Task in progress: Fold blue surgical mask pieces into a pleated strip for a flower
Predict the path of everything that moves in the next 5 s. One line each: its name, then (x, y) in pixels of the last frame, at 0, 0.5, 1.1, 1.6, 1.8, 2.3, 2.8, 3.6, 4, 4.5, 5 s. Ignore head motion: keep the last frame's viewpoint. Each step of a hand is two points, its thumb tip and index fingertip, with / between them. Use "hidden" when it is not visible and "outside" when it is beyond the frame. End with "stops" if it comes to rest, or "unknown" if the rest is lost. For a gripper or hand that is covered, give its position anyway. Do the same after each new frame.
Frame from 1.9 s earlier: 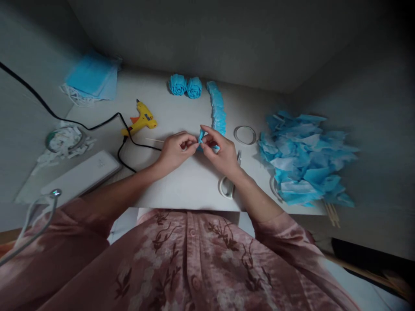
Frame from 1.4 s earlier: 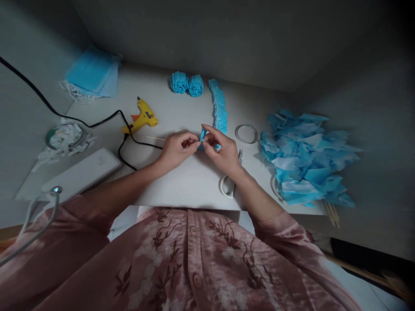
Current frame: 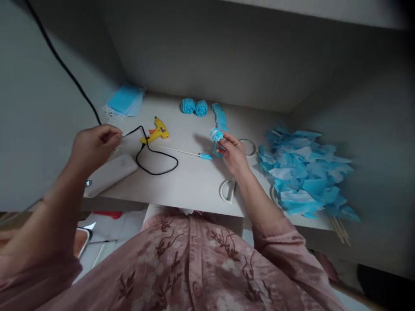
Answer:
folded blue mask petal: (216, 135) (215, 136) (210, 140) (207, 142) (206, 145) (204, 152) (207, 146) stops
left hand: (120, 136)/(121, 138) (101, 142)/(97, 144) (187, 145)/(190, 144) (204, 138)/(201, 141) (203, 140)/(200, 143) (206, 147)/(202, 148) (201, 141)/(201, 142) (203, 146)/(204, 147) (204, 147)/(204, 148) (201, 147)/(204, 149) (200, 148)/(203, 150)
right hand: (220, 140)/(218, 133) (218, 140)/(218, 135) (214, 144)/(211, 137) (213, 145)/(209, 142) (216, 140)/(211, 142) (207, 148)/(207, 149) (211, 145)/(212, 148) (208, 147)/(209, 150) stops

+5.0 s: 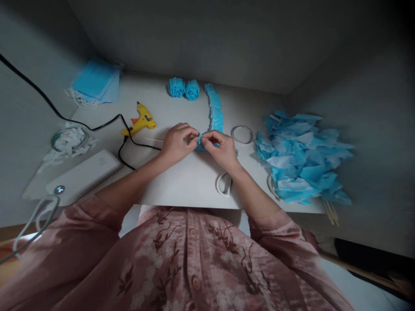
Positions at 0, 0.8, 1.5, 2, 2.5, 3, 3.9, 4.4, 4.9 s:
folded blue mask petal: (200, 139) (200, 137) (201, 138) (198, 135) (201, 132) (200, 136) (202, 139) (201, 137) (209, 127)
white tape backing strip: hidden hidden hidden hidden hidden hidden hidden (197, 133) (152, 92)
left hand: (193, 138)/(197, 140) (196, 132)/(193, 134) (196, 136)/(194, 136) (193, 131)/(192, 134) (190, 128)/(191, 124) (196, 136)/(198, 136) (196, 138)/(200, 140) (194, 135)/(195, 137) (144, 98)/(147, 100)
right hand: (202, 139)/(202, 142) (206, 134)/(205, 134) (202, 137)/(201, 126) (206, 133)/(205, 137) (207, 134)/(207, 138) (204, 137)/(205, 141) (203, 139)/(205, 143) (205, 138)/(206, 142) (214, 130)/(215, 133)

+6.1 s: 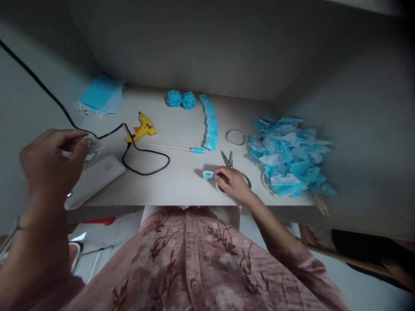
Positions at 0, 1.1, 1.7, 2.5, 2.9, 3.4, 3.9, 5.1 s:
folded blue mask petal: (208, 175) (210, 151) (213, 161) (211, 152) stops
wooden skewer with blue tip: (178, 149) (178, 149) (191, 149) (165, 151) stops
left hand: (86, 139)/(87, 133) (209, 145)/(207, 147) (193, 145)/(193, 148) (208, 147)/(206, 149) (204, 145)/(202, 147) (203, 146)/(202, 148) (202, 145)/(201, 149) (203, 145)/(206, 147)
right hand: (215, 177)/(213, 178) (222, 150)/(217, 145) (220, 164)/(218, 158) (217, 153)/(219, 152) (216, 151)/(216, 151) (217, 152)/(215, 152) (222, 150)/(213, 147) (222, 149)/(213, 148)

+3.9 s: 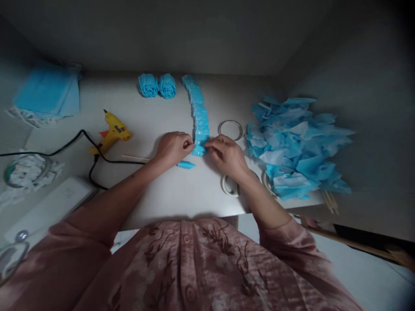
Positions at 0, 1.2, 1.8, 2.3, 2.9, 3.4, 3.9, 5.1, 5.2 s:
left hand: (190, 145)/(189, 149) (191, 145)/(195, 146) (190, 147)/(195, 146) (190, 147)/(194, 146) (185, 142)/(191, 140) (92, 135)/(99, 127) unknown
right hand: (213, 150)/(203, 146) (213, 149)/(202, 148) (213, 151)/(201, 148) (216, 149)/(204, 146) (224, 142)/(213, 139) (221, 144)/(211, 141) (220, 145)/(210, 142) (227, 139)/(224, 137) (226, 139)/(225, 139)

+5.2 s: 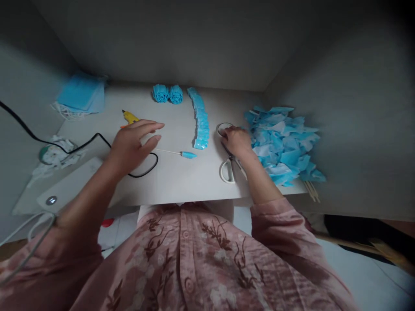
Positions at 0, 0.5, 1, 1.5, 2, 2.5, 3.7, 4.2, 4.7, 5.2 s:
white tape roll: (226, 130) (209, 126) (211, 130) (205, 134) (204, 141) (205, 136) (194, 122) (199, 126) (206, 133) (210, 137)
white-handled scissors: (232, 163) (232, 163) (232, 163) (232, 163) (232, 163) (232, 163) (237, 158) (218, 165) (211, 160) (212, 158)
left hand: (158, 135)/(164, 127) (193, 126)/(197, 117) (200, 131)/(201, 142) (197, 137)/(196, 144) (198, 141)/(197, 150) (196, 133)/(194, 144) (186, 120)/(190, 134) (191, 127)/(196, 138) (198, 139)/(200, 146) (201, 148)/(205, 150)
right hand: (223, 138)/(222, 138) (225, 120)/(223, 126) (223, 116)/(223, 128) (219, 125)/(209, 127) (213, 132)/(209, 135) (221, 121)/(215, 125) (233, 168)/(231, 149) (226, 176)/(209, 167) (219, 165)/(202, 162) (219, 162)/(203, 161)

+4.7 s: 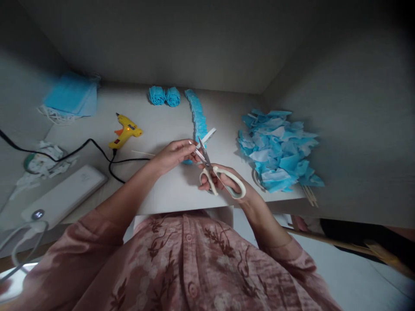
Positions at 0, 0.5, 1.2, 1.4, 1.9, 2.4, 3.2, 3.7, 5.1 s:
white tape roll: (205, 139) (209, 144) (211, 152) (215, 152) (229, 137) (223, 137) stops
white-handled scissors: (211, 169) (212, 168) (221, 170) (229, 185) (260, 168) (238, 167) (233, 169) stops
wooden skewer with blue tip: (148, 154) (148, 154) (148, 154) (148, 154) (148, 154) (148, 154) (148, 154) (166, 158) (170, 140)
cut piece of white tape: hidden hidden hidden (201, 169) (245, 152) (221, 157) (204, 156) (220, 145) (214, 123)
left hand: (197, 147)/(199, 152) (200, 156)/(204, 157) (205, 159)/(199, 162) (207, 156)/(205, 161) (231, 138)/(233, 140) (219, 160)/(214, 162) (204, 160)/(201, 163) (173, 158)/(174, 158) (180, 137)/(185, 137)
right hand: (219, 175)/(201, 170) (220, 172)/(202, 170) (219, 177)/(205, 171) (216, 192)/(211, 175) (250, 177)/(243, 163) (232, 172)/(233, 159) (206, 155)/(206, 156) (227, 144)/(226, 148) (216, 127)/(216, 125)

